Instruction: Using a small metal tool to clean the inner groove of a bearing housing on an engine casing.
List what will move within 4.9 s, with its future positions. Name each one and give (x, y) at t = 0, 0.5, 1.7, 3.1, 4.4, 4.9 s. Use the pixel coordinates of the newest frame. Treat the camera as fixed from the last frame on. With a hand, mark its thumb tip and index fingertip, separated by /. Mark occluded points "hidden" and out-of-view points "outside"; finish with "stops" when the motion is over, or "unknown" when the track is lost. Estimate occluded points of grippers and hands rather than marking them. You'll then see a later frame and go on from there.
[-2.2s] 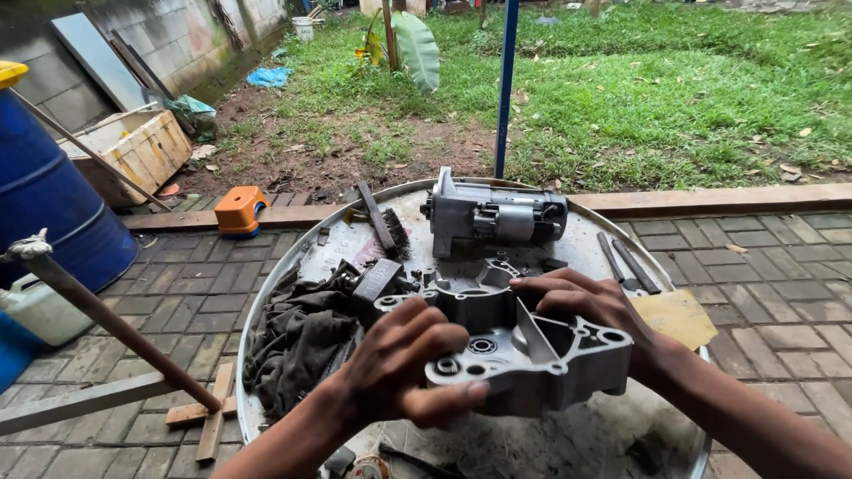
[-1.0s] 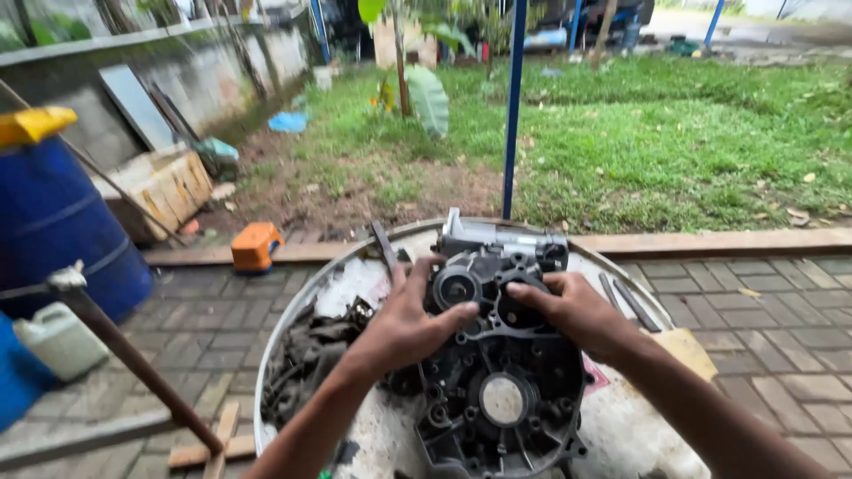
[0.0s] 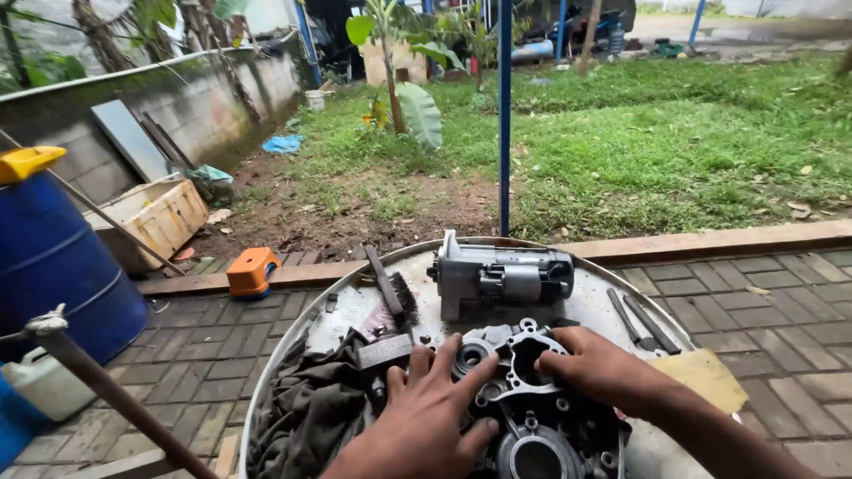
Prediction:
grey metal engine casing: (526, 412) (527, 427) (524, 428) (522, 432) (528, 428) (512, 417)
thin metal scraping tool: hidden hidden hidden hidden (597, 325) (529, 393)
left hand: (496, 428)/(496, 359) (505, 454)/(515, 406) (471, 408)/(491, 413) (476, 413)/(489, 414) (497, 473)/(496, 429) outside/(477, 434)
right hand: (538, 365)/(534, 368) (520, 381)/(523, 349) outside outside (548, 316)/(525, 316) (496, 403)/(501, 435)

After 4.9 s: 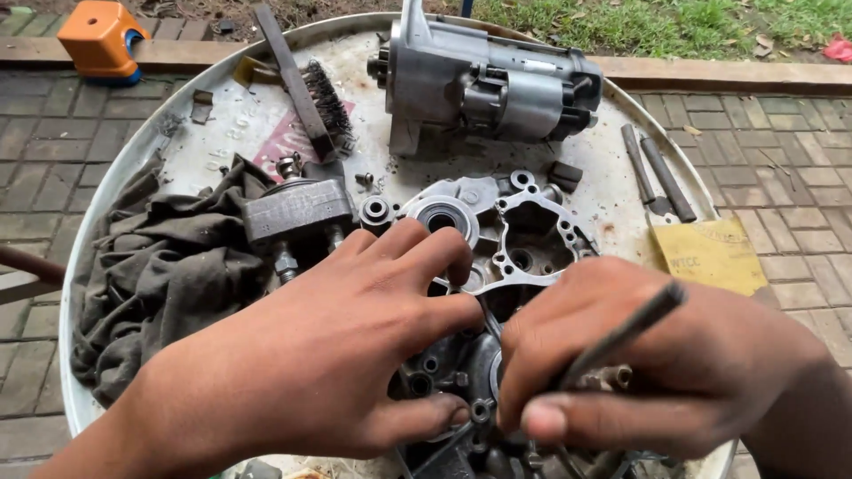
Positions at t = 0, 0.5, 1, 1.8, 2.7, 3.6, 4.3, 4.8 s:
grey metal engine casing: (499, 326) (494, 326) (500, 325) (506, 346) (508, 346) (503, 342) stops
thin metal scraping tool: (586, 362) (546, 391) (548, 434) (565, 330) (623, 277) (574, 307) (606, 288) (572, 299)
left hand: (460, 419)/(443, 349) (456, 413)/(438, 354) (460, 412)/(437, 353) (441, 405)/(456, 343) (461, 385)/(469, 349) (479, 395)/(484, 355) (465, 395)/(471, 361) (449, 377)/(474, 360)
right hand: (531, 416)/(514, 432) (497, 439)/(515, 437) (504, 464)/(546, 446) (540, 394)/(575, 389) (582, 326)/(582, 308) (541, 334)/(588, 327) (564, 307)/(568, 303) (538, 320)/(550, 306)

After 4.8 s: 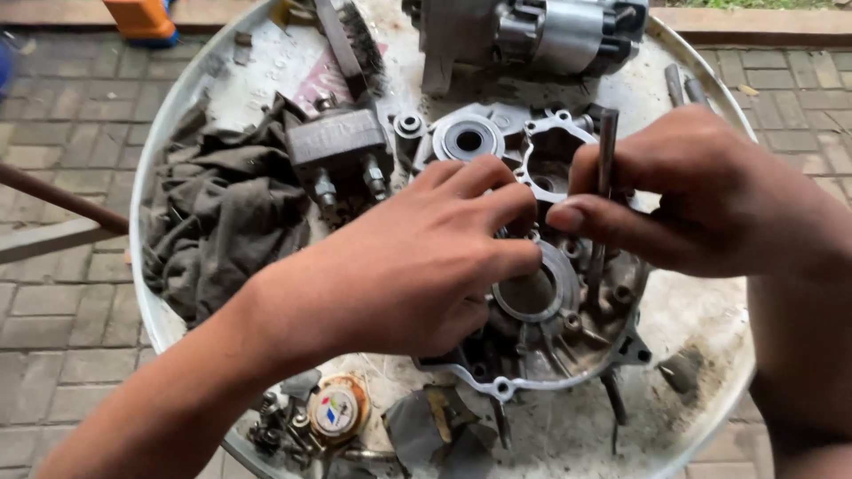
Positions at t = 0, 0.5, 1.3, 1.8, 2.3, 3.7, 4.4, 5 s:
thin metal scraping tool: (600, 210) (628, 209) (606, 180) (623, 191) (634, 200) (631, 198) (623, 182) (631, 202)
left hand: (479, 289)/(502, 274) (474, 287)/(498, 277) (476, 292)/(499, 279) (476, 291)/(498, 275) (497, 302)/(504, 273) (485, 277)/(494, 271) (480, 274)/(487, 266) (474, 268)/(487, 267)
right hand: (567, 229)/(578, 220) (582, 229)/(591, 221) (570, 195)/(589, 195) (587, 219)/(591, 202) (584, 231)/(604, 224) (582, 242)/(587, 232) (577, 207)/(584, 208) (581, 217)/(582, 221)

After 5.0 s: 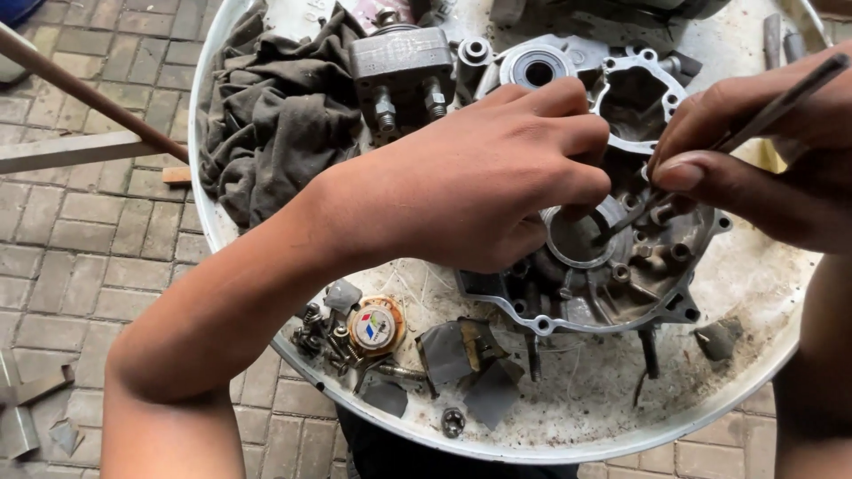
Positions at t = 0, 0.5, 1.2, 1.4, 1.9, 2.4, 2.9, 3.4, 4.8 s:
grey metal engine casing: (586, 197) (586, 200) (586, 199) (591, 197) (579, 200) (583, 200) (583, 198) (585, 194) (607, 199)
thin metal scraping tool: (719, 152) (705, 159) (692, 194) (740, 166) (741, 192) (734, 283) (753, 306) (801, 290) (688, 258)
left hand: (532, 207)/(547, 207) (532, 210)/(540, 210) (536, 214)/(556, 211) (535, 216)/(557, 211) (528, 218)/(546, 212) (536, 210)/(545, 212) (538, 212)/(540, 214) (531, 214)/(559, 238) (720, 280)/(700, 242)
right hand: (659, 163)/(656, 170) (640, 182)/(652, 181) (636, 214)/(657, 208) (667, 194)/(676, 201) (675, 235)/(687, 233) (636, 309)/(688, 288) (649, 324)/(679, 307) (713, 321)/(713, 295) (661, 301)/(738, 274)

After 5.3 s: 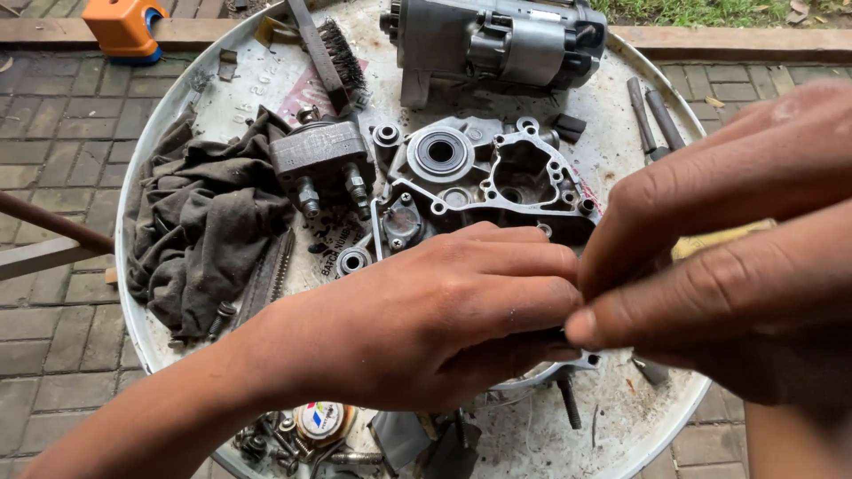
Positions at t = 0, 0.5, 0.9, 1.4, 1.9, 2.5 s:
grey metal engine casing: (482, 259) (486, 244) (492, 245) (493, 248) (490, 253) (488, 255)
left hand: (564, 345)/(588, 335) (572, 328)/(550, 302) (572, 342)/(567, 279) (569, 314)/(568, 298) (583, 327)/(558, 321) (583, 327)/(540, 314)
right hand: (635, 298)/(627, 271) (611, 285)/(618, 261) (604, 277)/(625, 256) (593, 287)/(632, 267) (581, 298)/(642, 272) (573, 296)/(652, 260)

